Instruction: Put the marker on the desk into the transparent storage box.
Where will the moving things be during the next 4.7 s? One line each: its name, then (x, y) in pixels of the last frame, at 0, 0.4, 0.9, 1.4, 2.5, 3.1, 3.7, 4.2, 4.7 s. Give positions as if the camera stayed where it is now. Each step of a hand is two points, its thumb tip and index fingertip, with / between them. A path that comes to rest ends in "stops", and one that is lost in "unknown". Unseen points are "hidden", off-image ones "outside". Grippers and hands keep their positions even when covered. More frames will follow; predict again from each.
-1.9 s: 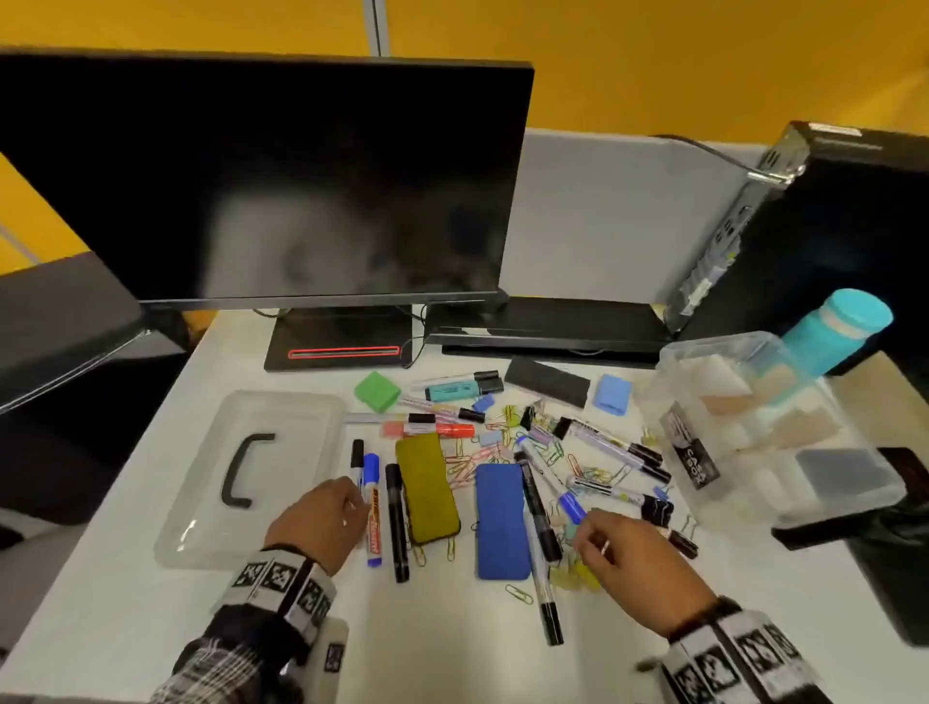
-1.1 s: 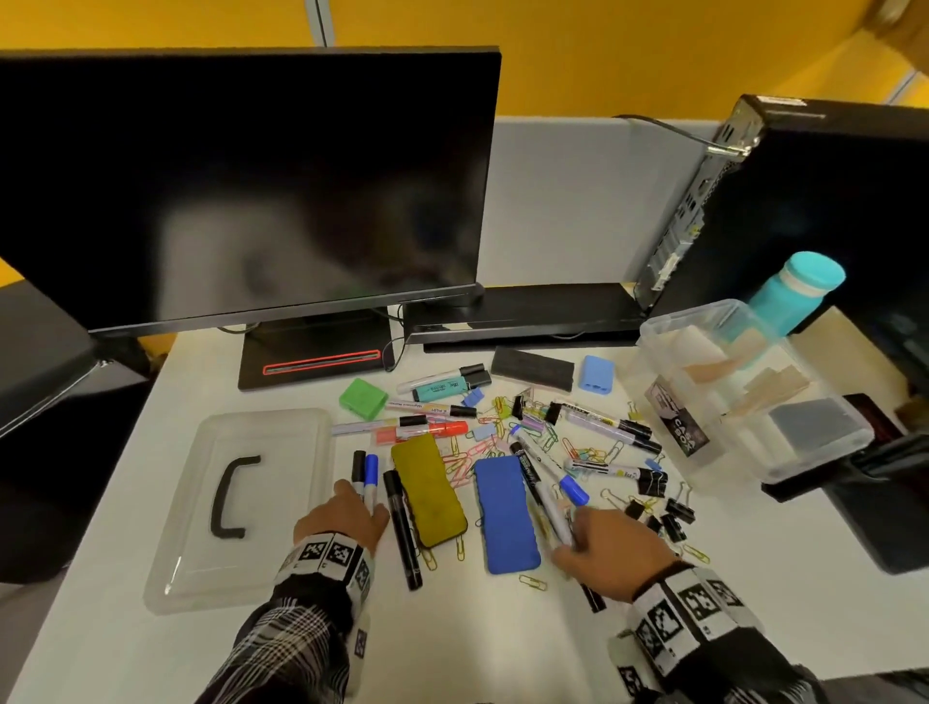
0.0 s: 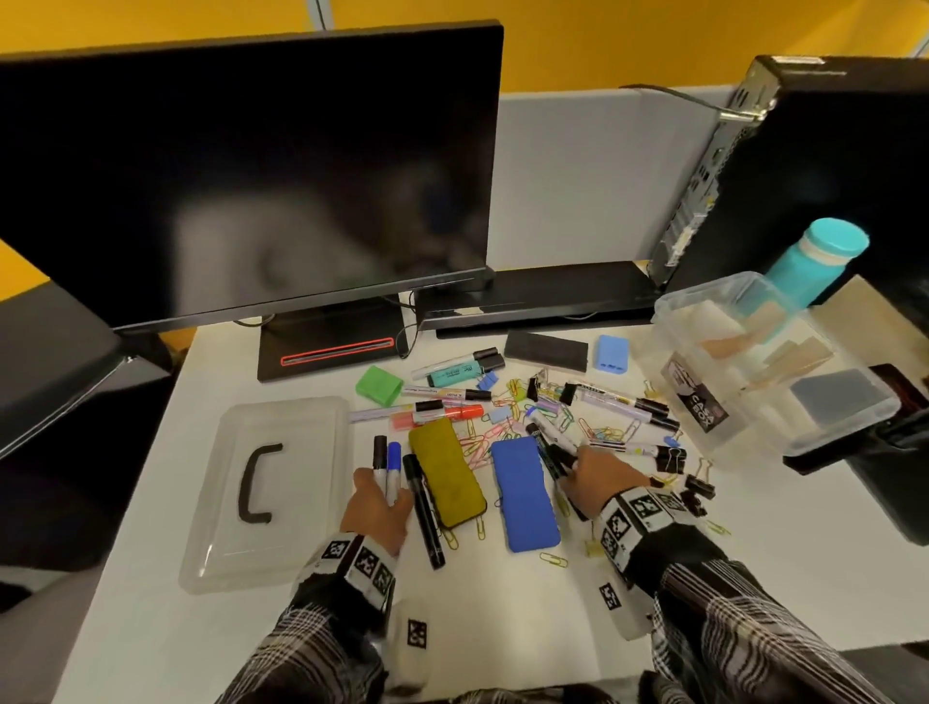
bunch of black and blue-capped markers: (392, 476) (403, 475) (390, 430) (472, 415) (636, 369) (740, 296) (778, 330) (741, 375) (741, 375)
pair of black-capped markers: (559, 462) (580, 425) (777, 296) (748, 329) (792, 313) (755, 377) (755, 377) (755, 377) hidden
left hand: (406, 487)/(385, 485) (422, 481)/(395, 485) (411, 435)/(400, 452) (495, 420)/(488, 429) (685, 366)/(666, 374) (799, 302)/(798, 298) (814, 334)/(827, 316) (709, 349)/(739, 346) (540, 450)/(550, 444)
right hand: (562, 470)/(578, 461) (573, 440)/(588, 443) (757, 312)/(786, 304) (734, 338)/(747, 342) (792, 306)/(776, 297) (816, 372)/(828, 346) (833, 378)/(809, 358) (827, 383)/(807, 366) (713, 405)/(699, 394)

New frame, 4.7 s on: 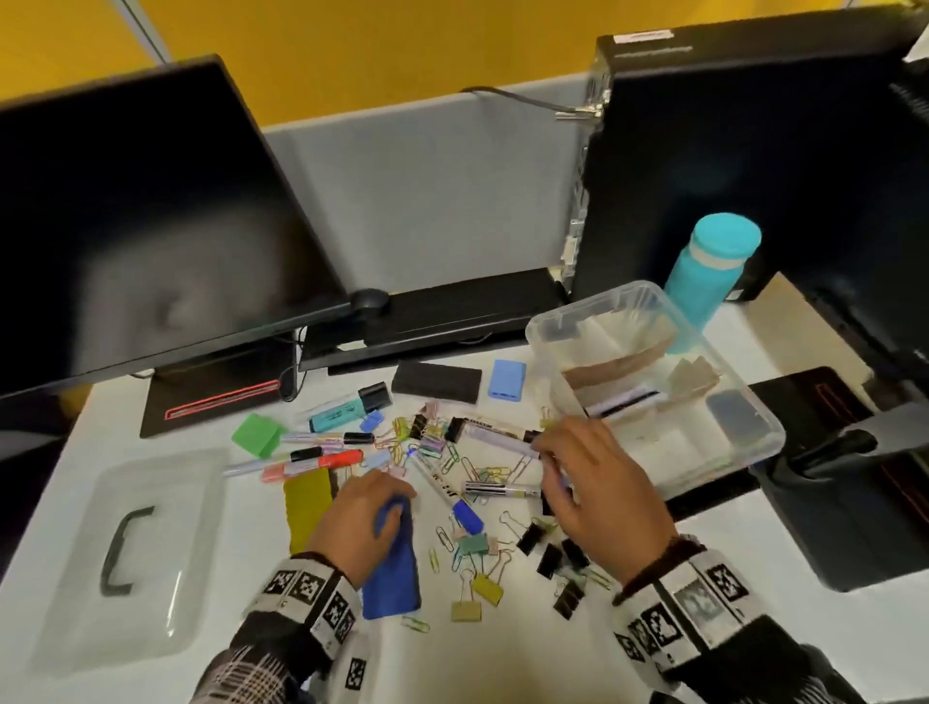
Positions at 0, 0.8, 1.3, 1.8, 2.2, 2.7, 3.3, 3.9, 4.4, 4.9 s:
white marker with blue cap: (446, 494) (448, 511) (342, 457) (366, 415) (370, 423) (324, 392) (370, 435) (519, 347) (633, 385) (626, 394)
bunch of white markers with black caps: (496, 437) (478, 437) (493, 414) (492, 409) (670, 360) (653, 402) (645, 402) (636, 403) hidden hidden
left hand: (399, 504)/(415, 495) (444, 490)/(433, 498) (342, 440)/(349, 456) (346, 434)/(354, 414) (354, 438)/(362, 411) (326, 404)/(321, 382) (376, 450)/(358, 445) (553, 362)/(519, 367) (601, 399)/(605, 378) (574, 378)/(580, 377)
right hand: (542, 462)/(533, 448) (506, 455)/(506, 430) (509, 428)/(516, 408) (489, 412)/(500, 424) (655, 361)/(652, 380) (662, 363)/(658, 376) (632, 349)/(634, 347) (706, 410)/(745, 374) (698, 421)/(749, 374) (695, 426)/(752, 373)

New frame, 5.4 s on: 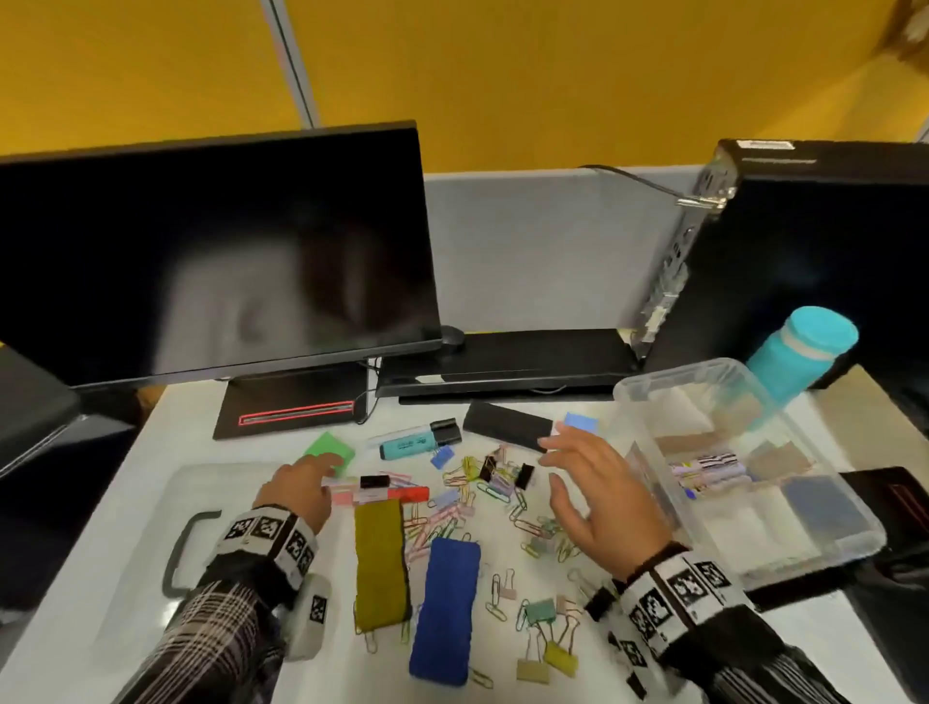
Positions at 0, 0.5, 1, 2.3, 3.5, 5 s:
teal highlighter: (418, 441) (406, 443) (413, 423) (737, 456) hidden (704, 454)
red marker: (380, 495) (380, 495) (380, 495) (457, 493) (712, 462) (723, 481)
slim pale marker with black cap: (353, 482) (352, 480) (391, 478) (444, 487) (557, 471) (741, 469)
left hand: (322, 485)/(344, 460) (340, 478)/(347, 471) (390, 476)/(388, 472) (445, 494)/(443, 481) (574, 470)/(571, 394) (703, 488)/(701, 467)
right hand: (552, 476)/(536, 464) (430, 452)/(420, 416) (428, 445)/(434, 405) (740, 432)/(714, 442) (746, 479)/(706, 445) (787, 495)/(807, 451)

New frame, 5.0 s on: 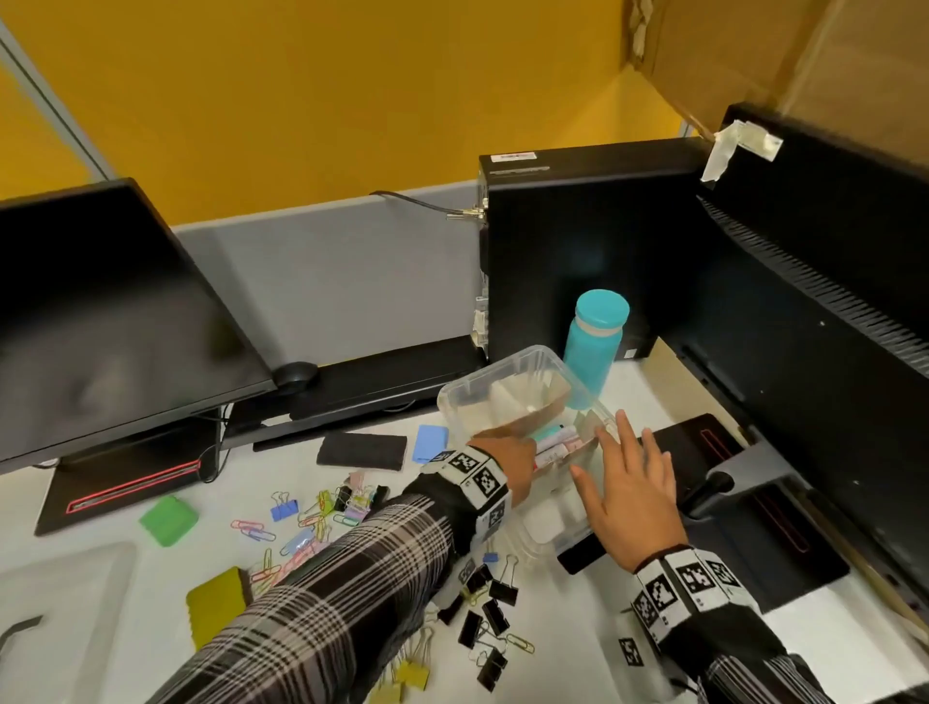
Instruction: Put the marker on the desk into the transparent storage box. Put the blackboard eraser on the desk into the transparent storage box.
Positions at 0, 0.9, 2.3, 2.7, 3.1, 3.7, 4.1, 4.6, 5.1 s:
slim pale marker with black cap: (553, 449) (532, 457) (532, 457) (532, 457) hidden hidden hidden hidden hidden
yellow blackboard eraser: (219, 608) (219, 608) (175, 563) (167, 581) (128, 589) (115, 592) (109, 599) (108, 616) (73, 627)
black and pink blackboard eraser: (361, 450) (361, 450) (385, 508) (368, 560) (178, 664) (172, 661) (181, 652) (191, 585) (146, 596)
left hand: (523, 473)/(527, 453) (380, 504)/(400, 464) (194, 556)/(163, 487) (179, 574)/(166, 497) (149, 600)/(147, 524) (141, 604)/(149, 530) (133, 601)/(130, 536) (136, 607)/(141, 530) (166, 567)/(172, 528)
right hand: (577, 465)/(599, 420) (552, 474)/(573, 419) (382, 533)/(373, 503) (338, 598)/(339, 562) (176, 703)/(159, 635) (162, 703)/(162, 628) (175, 695)/(169, 613) (143, 630)/(183, 560) (94, 653)/(147, 541)

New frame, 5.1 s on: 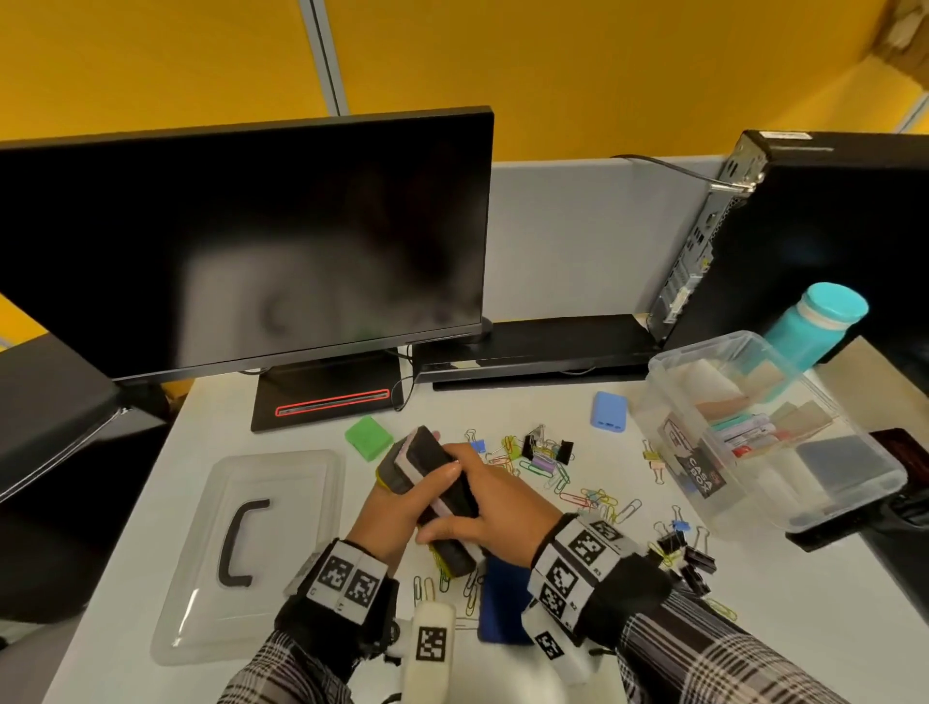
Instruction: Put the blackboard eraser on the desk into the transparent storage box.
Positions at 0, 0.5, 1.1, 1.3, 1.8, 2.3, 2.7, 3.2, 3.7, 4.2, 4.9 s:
yellow blackboard eraser: (414, 501) (366, 524) (365, 526) (377, 522) (417, 500) (409, 504) (412, 499) (409, 499) (509, 468) (653, 412) (756, 363)
blue blackboard eraser: (505, 595) (506, 578) (531, 472) (526, 487) (499, 482) (463, 496) (459, 487) (452, 486) (566, 455) (661, 442) (768, 411)
black and pink blackboard eraser: (440, 491) (392, 511) (391, 516) (402, 512) (443, 492) (432, 492) (433, 489) (426, 489) (531, 459) (659, 406) (766, 380)
left hand: (457, 468)/(449, 436) (399, 480)/(390, 470) (406, 481)/(394, 470) (416, 483)/(406, 469) (467, 479)/(452, 439) (449, 479)/(450, 448) (449, 469)/(443, 443) (442, 466)/(432, 439) (551, 445)/(517, 375) (638, 379)/(608, 363) (685, 344)/(661, 318)
right hand: (415, 528)/(427, 444) (526, 600)/(477, 578) (539, 501)/(516, 445) (533, 496)/(525, 477) (511, 463)/(493, 440) (476, 476)/(469, 461) (519, 553)/(476, 487) (488, 556)/(473, 487) (561, 451)/(529, 469) (625, 470)/(634, 402) (725, 443)/(737, 364)

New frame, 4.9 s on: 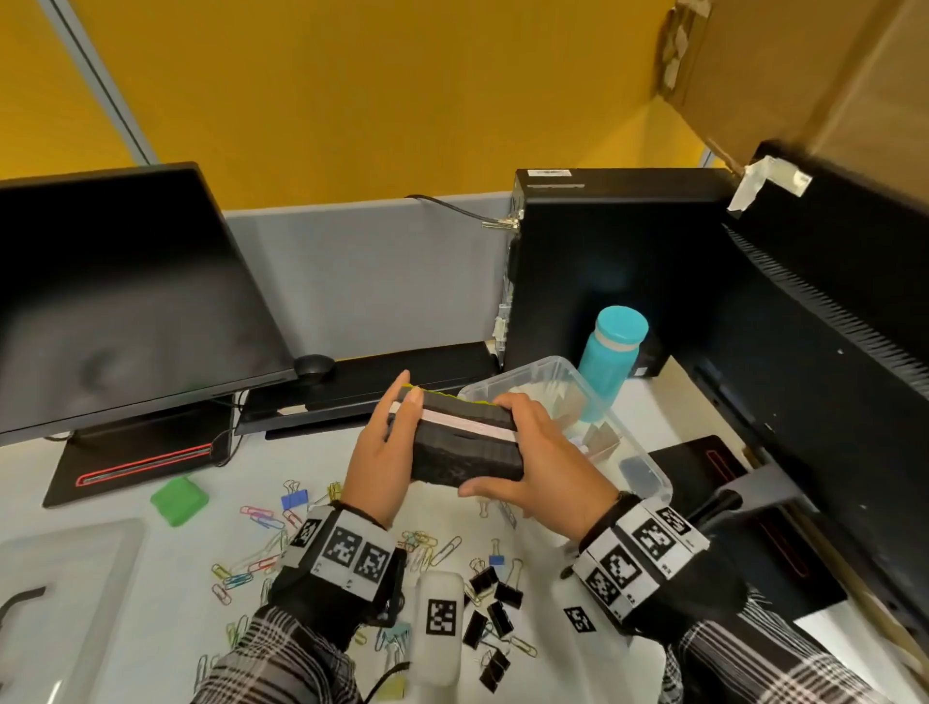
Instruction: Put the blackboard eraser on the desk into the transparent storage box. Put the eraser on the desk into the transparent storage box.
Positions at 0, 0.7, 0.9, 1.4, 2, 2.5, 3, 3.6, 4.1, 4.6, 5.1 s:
yellow blackboard eraser: (459, 408) (604, 468) (595, 469) (574, 493) (578, 499) (571, 503) (567, 505) (571, 496) stops
blue blackboard eraser: (464, 457) (622, 514) (612, 513) (590, 529) (594, 529) (584, 531) (577, 535) (592, 526) stops
black and pink blackboard eraser: (462, 425) (611, 488) (603, 490) (581, 508) (584, 513) (575, 516) (570, 520) (579, 510) stops
small green eraser: (179, 499) (179, 499) (179, 499) (179, 499) (179, 499) (179, 499) (179, 499) (179, 499) (192, 504) (202, 526) (307, 509)
small light blue eraser: (441, 444) (441, 444) (441, 444) (441, 444) (441, 444) (441, 444) (441, 444) (441, 444) (423, 449) (401, 454) (612, 489)
left hand: (416, 389)/(412, 361) (587, 540)/(568, 461) (581, 536)/(561, 463) (569, 536)/(554, 512) (565, 525)/(550, 523) (570, 519)/(554, 503) (571, 530)/(572, 500) (247, 503)/(250, 459) (195, 523)/(203, 474) (217, 536)/(204, 500) (338, 521)/(314, 496)
right hand: (458, 487)/(482, 402) (638, 509)/(615, 425) (632, 501)/(607, 423) (614, 507)/(584, 454) (606, 480)/(605, 486) (588, 492)/(596, 501) (583, 507)/(595, 524) (411, 431)/(418, 441) (414, 472)/(416, 428) (383, 473)/(389, 422) (589, 481)/(608, 472)

